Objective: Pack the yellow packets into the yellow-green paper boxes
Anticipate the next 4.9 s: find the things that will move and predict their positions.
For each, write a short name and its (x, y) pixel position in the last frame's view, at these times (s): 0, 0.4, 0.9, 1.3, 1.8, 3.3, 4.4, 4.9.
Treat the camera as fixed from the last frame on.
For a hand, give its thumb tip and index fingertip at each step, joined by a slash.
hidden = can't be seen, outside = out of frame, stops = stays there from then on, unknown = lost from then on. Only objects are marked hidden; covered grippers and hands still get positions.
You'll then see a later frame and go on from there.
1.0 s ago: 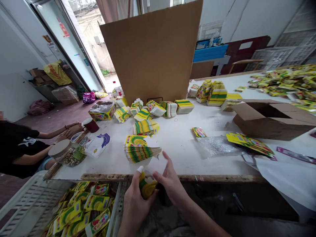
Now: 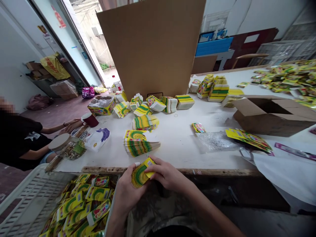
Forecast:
yellow-green paper box: (143, 172) (148, 169) (91, 187) hidden hidden hidden hidden hidden
yellow-green paper box: (136, 134) (136, 134) (137, 135) (123, 165) (129, 174) (144, 173) (70, 202) hidden
yellow-green paper box: hidden hidden hidden (136, 134) (136, 134) (136, 134) (136, 134) (123, 171)
left hand: (147, 180)/(139, 165) (150, 176)/(140, 163) (86, 194)/(103, 179) (115, 178)/(123, 166) (130, 174)/(128, 167) (148, 179)/(139, 166) (85, 195)/(100, 180) (116, 178)/(125, 165)
right hand: (152, 177)/(145, 171) (151, 167)/(149, 150) (143, 142)/(145, 136) (137, 172)/(140, 163) (135, 186)/(138, 176) (151, 174)/(145, 156) (141, 139)/(144, 134) (133, 179)/(140, 170)

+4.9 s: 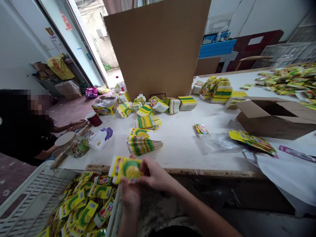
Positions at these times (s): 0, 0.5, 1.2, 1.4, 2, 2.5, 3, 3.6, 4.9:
yellow-green paper box: (126, 169) (132, 169) (143, 175) (150, 176) (149, 174) (145, 173) (145, 171) (148, 170) hidden
yellow-green paper box: (139, 133) (139, 133) (139, 133) (139, 133) (139, 133) (139, 133) (139, 133) (139, 133) (130, 171)
right hand: (136, 177)/(143, 168) (140, 178)/(141, 173) (147, 180)/(143, 170) (150, 169)/(152, 154) (149, 176)/(142, 160) (151, 174)/(146, 158) (154, 172)/(148, 166) (155, 160)/(150, 155) (138, 182)/(138, 173)

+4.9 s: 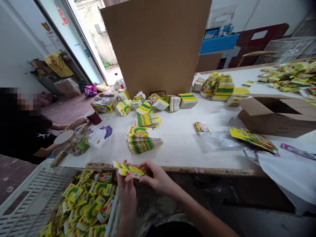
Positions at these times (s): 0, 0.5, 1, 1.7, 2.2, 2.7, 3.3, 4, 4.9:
yellow-green paper box: (129, 170) (142, 169) (149, 171) (148, 173) (149, 169) (149, 165) hidden hidden hidden
yellow-green paper box: (138, 131) (138, 131) (138, 131) (138, 131) (138, 131) (138, 131) (139, 132) (135, 167) (149, 173)
left hand: (128, 172)/(129, 163) (145, 183)/(129, 157) (155, 177)/(143, 163) (150, 179)/(142, 167) (151, 178)/(146, 162) (152, 172)/(144, 160) (98, 182)/(111, 176) unknown
right hand: (138, 180)/(137, 171) (151, 174)/(143, 178) (149, 160)/(144, 155) (153, 175)/(147, 156) (155, 174)/(146, 166) (153, 162)/(149, 151) (146, 138)/(147, 133) (139, 181)/(143, 171) (151, 164)/(144, 159)

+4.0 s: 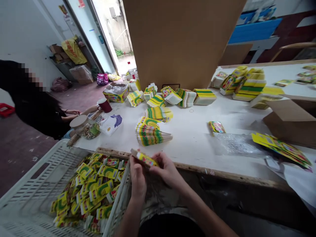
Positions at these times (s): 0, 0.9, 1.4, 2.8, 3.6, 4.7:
yellow-green paper box: (145, 159) (158, 166) (154, 166) (87, 177) hidden hidden
yellow-green paper box: (149, 122) (149, 122) (149, 122) (151, 124) (145, 157) (162, 168)
right hand: (147, 172)/(151, 163) (162, 158)/(153, 151) (159, 169)/(152, 153) (157, 128)/(158, 126) (148, 167)/(151, 161) (161, 169)/(154, 151)

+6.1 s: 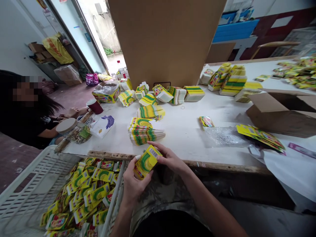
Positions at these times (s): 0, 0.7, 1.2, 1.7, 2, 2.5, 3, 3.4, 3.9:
yellow-green paper box: (147, 162) (88, 172) hidden hidden hidden hidden hidden hidden hidden
yellow-green paper box: (142, 122) (143, 122) (126, 157) (135, 157) (138, 157) (147, 165) (148, 159) (148, 164) (150, 160)
left hand: (150, 169)/(140, 157) (92, 177)/(106, 168) (120, 162)/(129, 152) (129, 159)/(136, 154) (127, 159)/(128, 154) (155, 169)/(143, 152) (153, 168)/(147, 155) (150, 170)/(144, 157) (150, 167)/(142, 151)
right hand: (152, 158)/(146, 143) (146, 128)/(149, 122) (140, 159)/(145, 153) (138, 170)/(142, 161) (151, 158)/(151, 160) (156, 155)/(155, 139) (149, 165)/(144, 149) (150, 170)/(145, 154) (152, 166)/(149, 146)

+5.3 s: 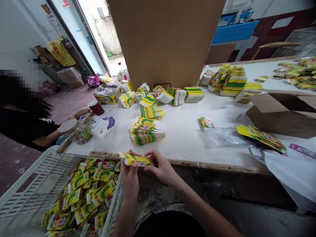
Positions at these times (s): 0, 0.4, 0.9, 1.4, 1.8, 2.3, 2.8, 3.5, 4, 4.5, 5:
yellow-green paper box: (135, 159) (140, 158) (154, 165) (148, 169) (148, 163) (149, 162) hidden hidden hidden hidden hidden
yellow-green paper box: (144, 122) (144, 122) (144, 122) (144, 122) (144, 122) (144, 122) (143, 122) (130, 161) (133, 162) (131, 162) (134, 160)
left hand: (135, 161)/(132, 154) (130, 162)/(129, 151) (160, 172)/(147, 153) (154, 167)/(149, 155) (151, 172)/(145, 158) (152, 170)/(142, 157) (106, 170)/(118, 160) (126, 159)/(131, 149) (129, 161)/(136, 152) (116, 163)/(134, 158) (122, 159)/(130, 154)
right hand: (142, 170)/(145, 160) (155, 155)/(153, 158) (155, 159)/(157, 142) (153, 167)/(144, 152) (155, 169)/(147, 160) (153, 160)/(149, 146) (151, 127)/(153, 125) (142, 167)/(148, 161) (144, 168)/(150, 164) (139, 178)/(141, 167) (144, 166)/(142, 167)

